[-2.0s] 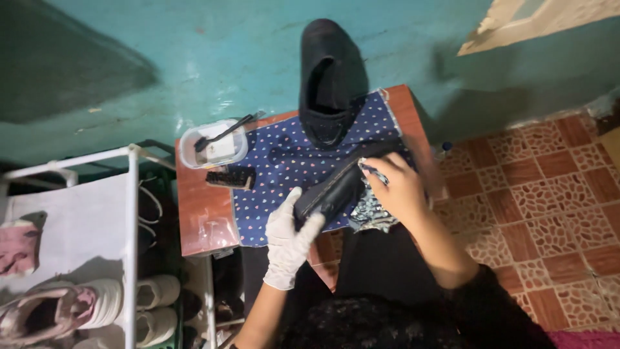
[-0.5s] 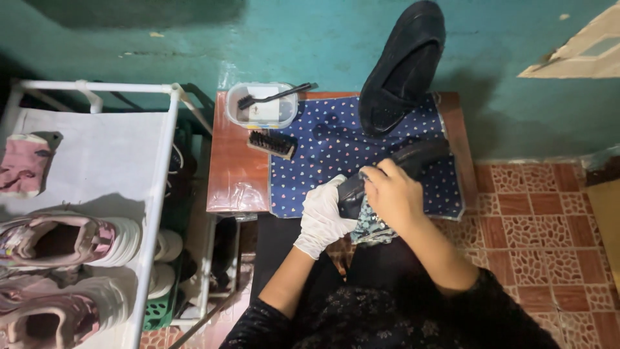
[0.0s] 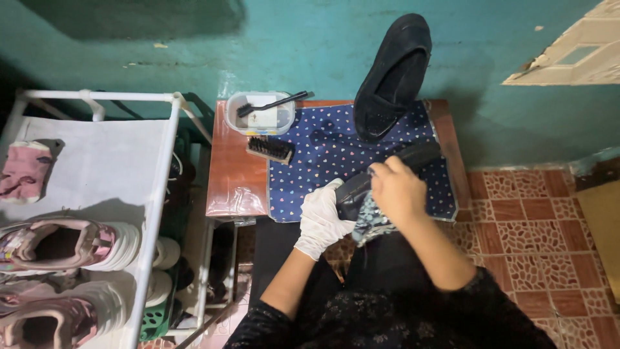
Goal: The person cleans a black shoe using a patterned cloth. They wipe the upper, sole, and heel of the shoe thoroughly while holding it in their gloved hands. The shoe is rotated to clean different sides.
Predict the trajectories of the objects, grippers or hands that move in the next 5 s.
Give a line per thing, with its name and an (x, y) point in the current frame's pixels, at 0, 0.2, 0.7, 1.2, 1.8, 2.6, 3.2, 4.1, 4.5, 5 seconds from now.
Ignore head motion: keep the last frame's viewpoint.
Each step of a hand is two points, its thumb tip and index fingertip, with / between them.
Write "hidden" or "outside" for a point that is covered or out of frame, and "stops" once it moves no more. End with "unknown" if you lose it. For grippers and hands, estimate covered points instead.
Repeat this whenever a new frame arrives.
black loafer shoe: (383, 176) (389, 177) (379, 183) (415, 186) (444, 183) (425, 184) stops
floral patterned cloth: (372, 219) (350, 219) (409, 196) (429, 219) (455, 226) (433, 225) (433, 226) (427, 212) (428, 223) (438, 225)
left hand: (356, 215)/(347, 191) (358, 216)/(348, 189) (358, 218)/(347, 196) (426, 218)/(391, 165) (452, 210)/(433, 159) (426, 211)/(404, 165) (424, 213)/(406, 166) (422, 213)/(407, 168) (422, 217)/(409, 169) (426, 215)/(414, 172)
right hand: (376, 178)/(374, 169) (347, 203)/(341, 197) (432, 153)/(435, 146) (428, 196)/(422, 186) (459, 175)/(452, 166) (438, 185)/(436, 179) (432, 192)/(430, 186) (429, 201)/(428, 188) (430, 196)/(430, 179) (432, 194)/(440, 174)

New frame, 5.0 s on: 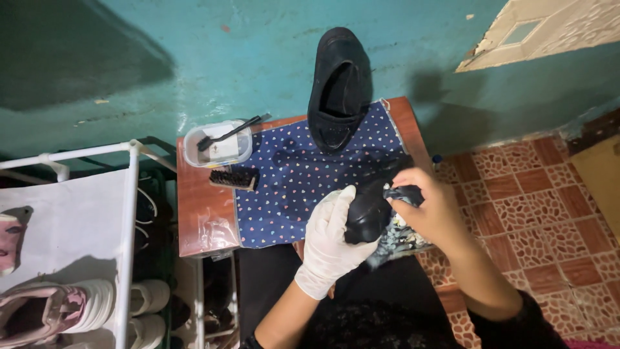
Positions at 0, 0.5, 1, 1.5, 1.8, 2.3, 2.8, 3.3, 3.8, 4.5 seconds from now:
black loafer shoe: (373, 200) (373, 200) (373, 197) (372, 200) (370, 200) (360, 198) (344, 194) (339, 192) (343, 186) (335, 202)
floral patterned cloth: (399, 233) (393, 246) (386, 234) (391, 239) (399, 231) (399, 202) (395, 198) (388, 207) (388, 218) (370, 210)
left hand: (380, 227)/(355, 188) (375, 232)/(350, 190) (371, 233)/(351, 191) (369, 234)/(349, 191) (365, 234)/(344, 192) (351, 238)/(326, 195) (323, 236)/(302, 196) (320, 228)/(300, 198) (320, 227)/(301, 197) (320, 233)/(299, 199)
right hand: (390, 201)/(393, 181) (396, 206)/(387, 198) (387, 218)/(377, 213) (393, 198)/(386, 195) (405, 181)/(397, 174) (405, 165)/(401, 157) (402, 158)/(402, 150) (336, 195)/(330, 189) (334, 200)/(329, 201) (376, 162)/(369, 157)

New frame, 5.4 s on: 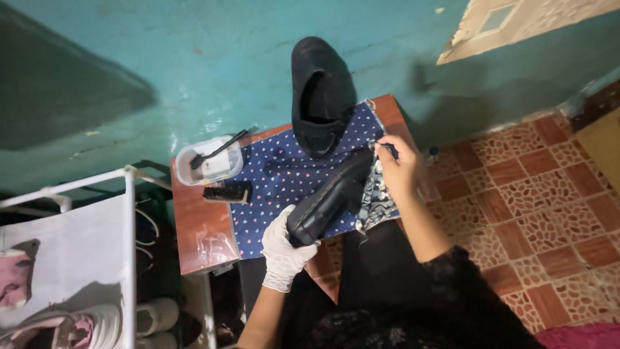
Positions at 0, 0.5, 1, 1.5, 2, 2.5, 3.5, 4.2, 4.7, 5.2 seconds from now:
black loafer shoe: (332, 197) (337, 199) (339, 190) (336, 189) (336, 188) (326, 192) (343, 197) (374, 199) (368, 203) (364, 203)
floral patterned cloth: (377, 197) (384, 194) (413, 174) (387, 178) (393, 182) (364, 204) (421, 198) (394, 232) (389, 246) (419, 206)
left hand: (320, 244)/(297, 208) (319, 244)/(296, 206) (304, 210)/(295, 208) (305, 212)/(300, 206) (306, 216)/(293, 207) (318, 225)/(295, 197) (346, 214)/(314, 185) (367, 223)/(357, 188) (361, 227)/(336, 193) (365, 232)/(352, 215)
right hand: (377, 150)/(378, 146) (400, 151)/(400, 148) (433, 133)/(434, 126) (387, 139)/(389, 134) (390, 142)/(394, 139) (350, 172)/(348, 166) (440, 179)/(451, 157) (397, 199)/(379, 189) (380, 235)/(367, 219) (458, 179)/(443, 175)

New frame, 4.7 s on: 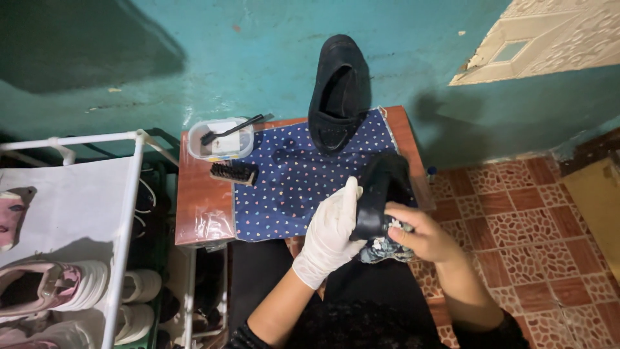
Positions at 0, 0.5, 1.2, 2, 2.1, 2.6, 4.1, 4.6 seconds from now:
black loafer shoe: (379, 195) (372, 195) (369, 193) (332, 185) (333, 185) (317, 185) (258, 185) (235, 194)
floral patterned cloth: (389, 243) (423, 209) (422, 192) (376, 183) (376, 193) (403, 186) (327, 201) (356, 200)
left hand: (367, 219)/(352, 180) (370, 225)/(361, 206) (362, 232)/(356, 216) (319, 226)/(297, 189) (321, 226)/(298, 192) (298, 204)/(282, 197) (246, 211)/(234, 206) (229, 228)/(211, 199)
right hand: (382, 231)/(371, 215) (464, 187)/(450, 182) (440, 162)/(447, 157) (375, 171)/(375, 149) (377, 190)/(379, 165) (417, 164)/(422, 144) (326, 224)/(311, 215) (347, 210)/(345, 194)

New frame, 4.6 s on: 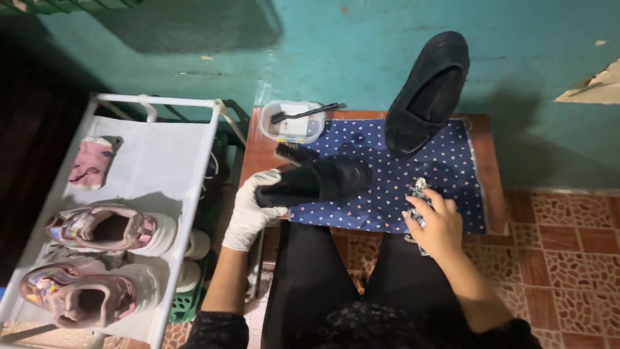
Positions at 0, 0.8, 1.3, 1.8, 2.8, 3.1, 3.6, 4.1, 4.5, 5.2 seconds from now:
black loafer shoe: (315, 181) (322, 192) (324, 185) (331, 175) stops
black loafer shoe: (426, 94) (426, 94) (426, 94) (426, 94) (400, 113) (414, 152) (395, 188) (378, 181) (382, 184) (400, 198)
floral patterned cloth: (418, 207) (418, 206) (419, 205) (419, 202) (436, 219) (446, 176) (435, 203) (436, 205) (421, 197) (428, 213)
left hand: (290, 210)/(279, 179) (299, 224)/(285, 194) (293, 204)/(280, 167) (423, 105)/(400, 29) (424, 127)/(422, 73) (446, 183)/(447, 104) (432, 223)/(411, 136) (409, 205)/(370, 161) (412, 205)/(372, 147) (422, 215)/(411, 168)
right hand: (407, 216)/(409, 199) (407, 215)/(410, 200) (407, 216)/(411, 201) (407, 219)/(410, 203) (432, 201)/(439, 185) (457, 163)/(451, 129) (433, 185)/(440, 167) (435, 197)/(441, 165) (430, 203)/(432, 167) (433, 213)/(424, 181)

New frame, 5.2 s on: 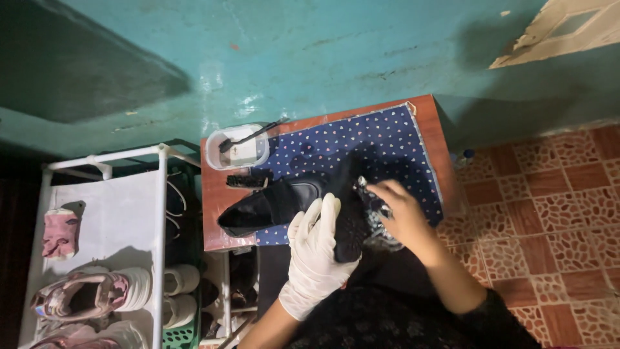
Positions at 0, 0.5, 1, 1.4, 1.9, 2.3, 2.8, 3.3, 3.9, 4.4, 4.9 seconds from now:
black loafer shoe: (348, 208) (344, 207) (343, 209) (338, 208) (335, 207) (346, 205) (367, 196) (368, 194) (368, 198) (366, 193) (360, 196)
floral patterned cloth: (378, 217) (374, 206) (367, 204) (367, 211) (365, 207) (391, 232) (406, 201) (406, 195) (409, 226) (398, 209) (394, 225)
left hand: (350, 239)/(329, 197) (346, 238)/(324, 198) (344, 239)/(327, 197) (344, 245)/(322, 206) (343, 241)/(314, 200) (345, 245)/(329, 202) (369, 236)/(378, 227) (371, 247)/(385, 231) (353, 240)/(379, 234) (344, 247)/(377, 232) (330, 241)/(350, 208)
right hand: (384, 215)/(367, 187) (380, 198)/(367, 170) (382, 201)/(354, 171) (368, 196)/(350, 166) (368, 198)/(351, 168) (404, 216)/(368, 195) (418, 185)/(396, 160) (406, 180)/(388, 164) (412, 198)/(393, 181) (413, 198)/(383, 177) (399, 199)/(384, 177)

